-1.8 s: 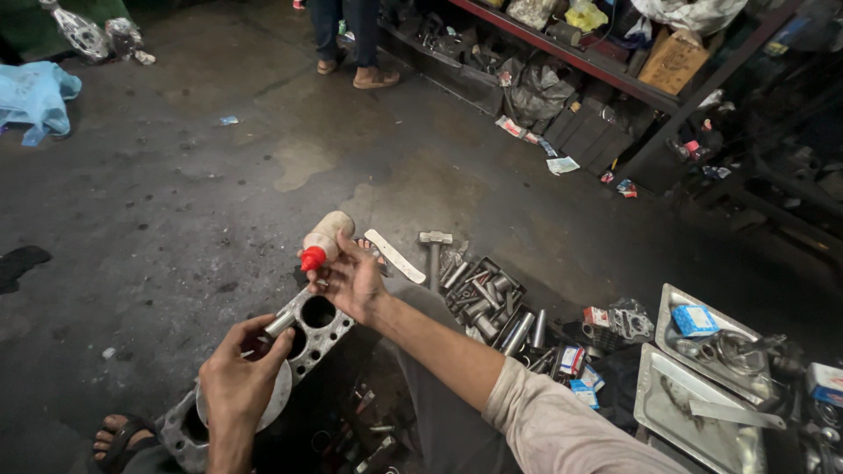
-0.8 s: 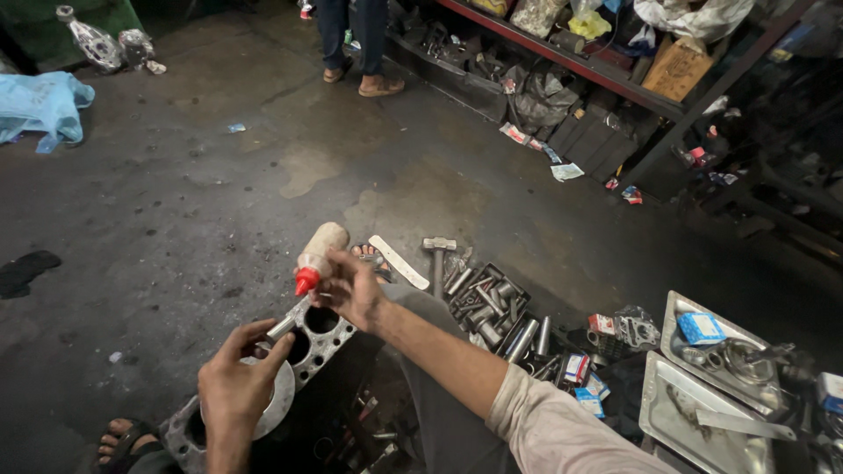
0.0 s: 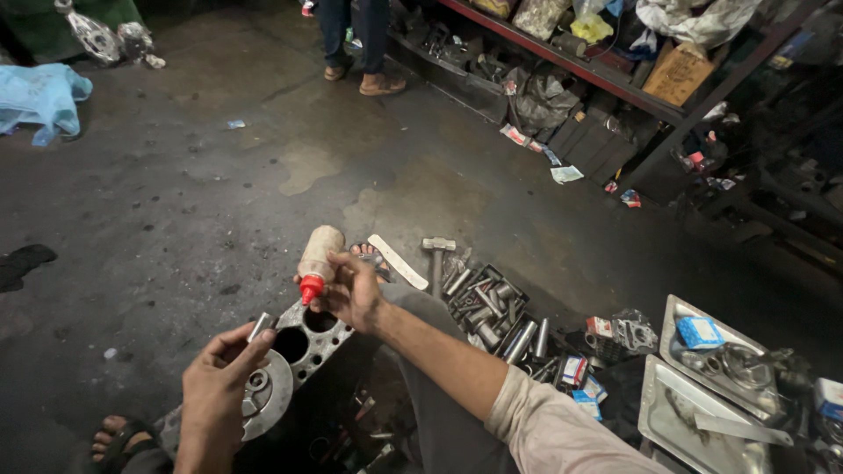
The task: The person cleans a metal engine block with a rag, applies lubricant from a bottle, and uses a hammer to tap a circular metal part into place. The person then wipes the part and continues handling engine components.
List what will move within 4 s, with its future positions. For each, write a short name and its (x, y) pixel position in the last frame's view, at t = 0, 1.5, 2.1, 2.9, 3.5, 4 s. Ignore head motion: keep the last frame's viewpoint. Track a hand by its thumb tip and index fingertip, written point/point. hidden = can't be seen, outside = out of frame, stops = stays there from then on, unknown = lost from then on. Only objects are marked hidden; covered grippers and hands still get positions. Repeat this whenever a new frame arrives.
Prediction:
plastic bottle with red nozzle: (319, 261) (321, 257) (326, 263) (325, 263) (326, 265) (389, 226)
short steel pin: (259, 327) (291, 331) (299, 332) (296, 329) (300, 323) (244, 335)
left hand: (267, 336)/(261, 329) (291, 348)/(271, 335) (295, 349)/(277, 331) (294, 342)/(276, 332) (284, 331)/(292, 342) (242, 341)/(244, 329)
right hand: (333, 253)/(306, 267) (344, 250)/(309, 264) (331, 273)/(326, 247) (333, 271)/(327, 247) (334, 274)/(328, 250) (394, 210)/(385, 225)

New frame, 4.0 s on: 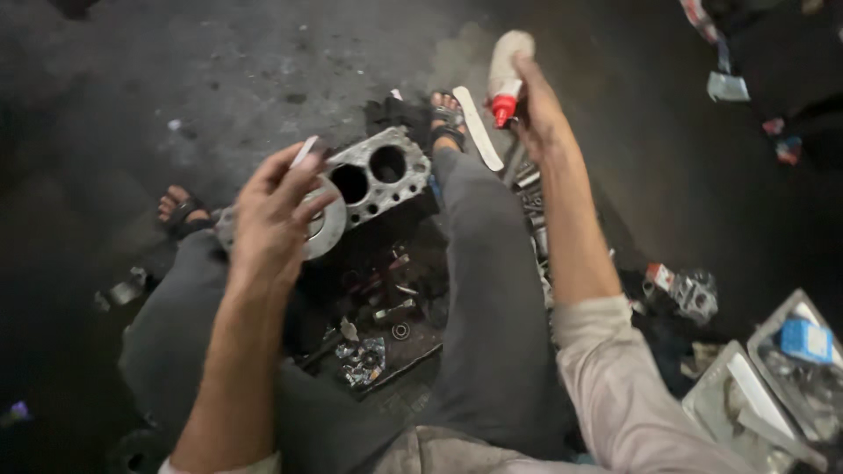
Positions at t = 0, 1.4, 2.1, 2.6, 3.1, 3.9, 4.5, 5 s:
plastic bottle with red nozzle: (508, 75) (502, 136) stops
short steel pin: (307, 151) hidden (248, 194) stops
heavy hammer with wooden handle: (391, 305) (391, 305) (391, 305) (391, 305) hidden hidden (508, 148) (414, 153)
round metal crank half with shaft: (314, 221) (311, 214) (307, 210) (306, 209) (294, 213) stops
left hand: (308, 160)/(312, 146) (313, 219)/(301, 204) (306, 240)/(297, 195) (308, 241)/(293, 197) (202, 157)/(181, 158) (107, 111)/(129, 125) (123, 133)/(134, 128) (137, 131)/(151, 125)
right hand: (524, 54)/(499, 72) (554, 212)/(557, 206) (485, 253)/(484, 244) (499, 255)/(495, 254) (365, 324)/(367, 314) (408, 312)/(411, 302) (430, 148)/(440, 125) (375, 173)/(391, 172)

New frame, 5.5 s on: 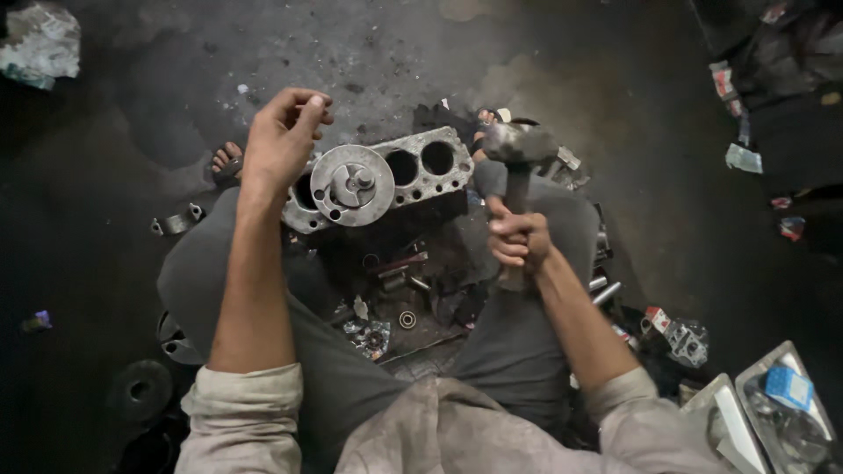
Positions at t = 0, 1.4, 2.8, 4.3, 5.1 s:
heavy hammer with wooden handle: (516, 165) (482, 165) (439, 189) (398, 180) (388, 169)
left hand: (318, 100)/(326, 102) (345, 208)/(331, 172) (375, 186)/(365, 170) (379, 189)/(369, 170) (377, 186)/(365, 159)
right hand: (503, 223)/(511, 213) (453, 205)/(460, 203) (433, 243)/(440, 232) (401, 214)/(408, 221) (393, 200)/(399, 204)

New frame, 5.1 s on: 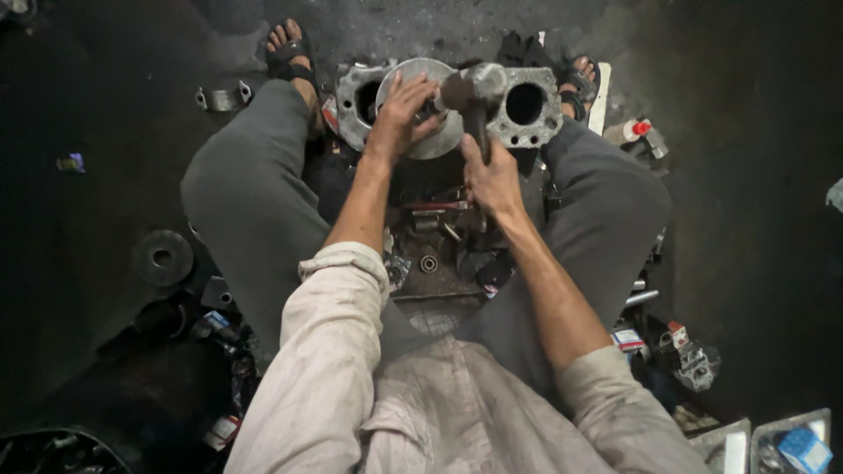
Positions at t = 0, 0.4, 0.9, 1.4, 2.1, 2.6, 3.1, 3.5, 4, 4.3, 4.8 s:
heavy hammer with wooden handle: (474, 99) (592, 66) (559, 75) (481, 75) (484, 90) (486, 102) (495, 100) (501, 98) (479, 108) (466, 114) (458, 116)
right hand: (465, 136)/(468, 142) (525, 111)/(512, 120) (530, 125)/(507, 128) (464, 125)/(482, 130) outside (479, 126)/(469, 157) unknown

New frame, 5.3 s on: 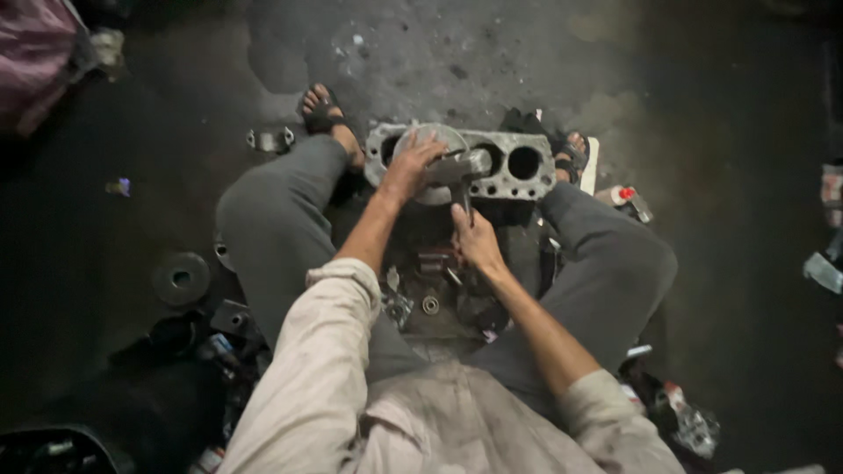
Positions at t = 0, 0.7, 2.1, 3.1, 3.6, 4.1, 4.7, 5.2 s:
heavy hammer with wooden handle: (461, 172) (655, 87) (538, 146) (607, 167) (676, 48) (654, 97) (484, 150) (507, 155)
round metal crank half with shaft: (432, 163) (437, 162) (454, 147) (454, 148) (453, 147) (451, 148) (440, 151) (450, 151)
left hand: (437, 170)/(453, 141) (453, 169)/(450, 147) (463, 162)/(462, 144) (468, 155)/(468, 128) (467, 152)/(467, 127) (467, 154)/(468, 127) (457, 155)/(463, 132) (466, 159)/(469, 133)
right hand: (451, 199)/(454, 211) (549, 126)/(579, 105) (525, 181)/(520, 205) (567, 194)/(562, 181) (575, 105)/(586, 93) (614, 129)/(576, 132) (474, 162)/(478, 173) (812, 85)/(759, 71)

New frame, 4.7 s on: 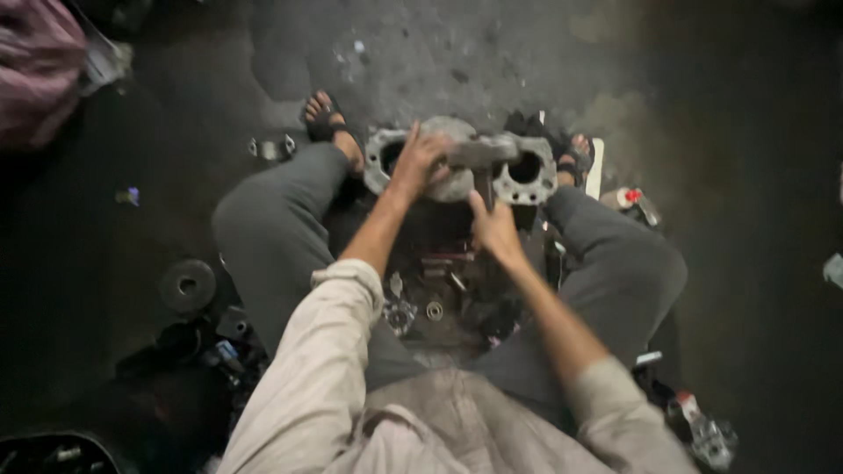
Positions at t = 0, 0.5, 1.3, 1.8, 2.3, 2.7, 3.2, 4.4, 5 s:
heavy hammer with wooden handle: (483, 158) (507, 162) (541, 167) (526, 169) (526, 168) (527, 167) (524, 171) (496, 131) (528, 174)
round metal crank half with shaft: (441, 158) (451, 158) (451, 160) (411, 141) (423, 139) (429, 135) (446, 161) stops
left hand: (458, 162)/(463, 139) (466, 166)/(469, 141) (464, 166)/(467, 137) (397, 112)/(412, 116) (391, 99)/(445, 119) (458, 141)/(426, 117) (442, 189)/(438, 136) (440, 187)/(444, 141) (461, 172)/(458, 150)
right hand: (474, 170)/(479, 181) (803, 95)/(752, 81) (526, 170)/(513, 194) (496, 192)/(525, 182) (500, 195)/(509, 190) (502, 196)/(518, 188) (507, 174)/(526, 188) (498, 146)/(513, 134) (511, 175)/(517, 193)

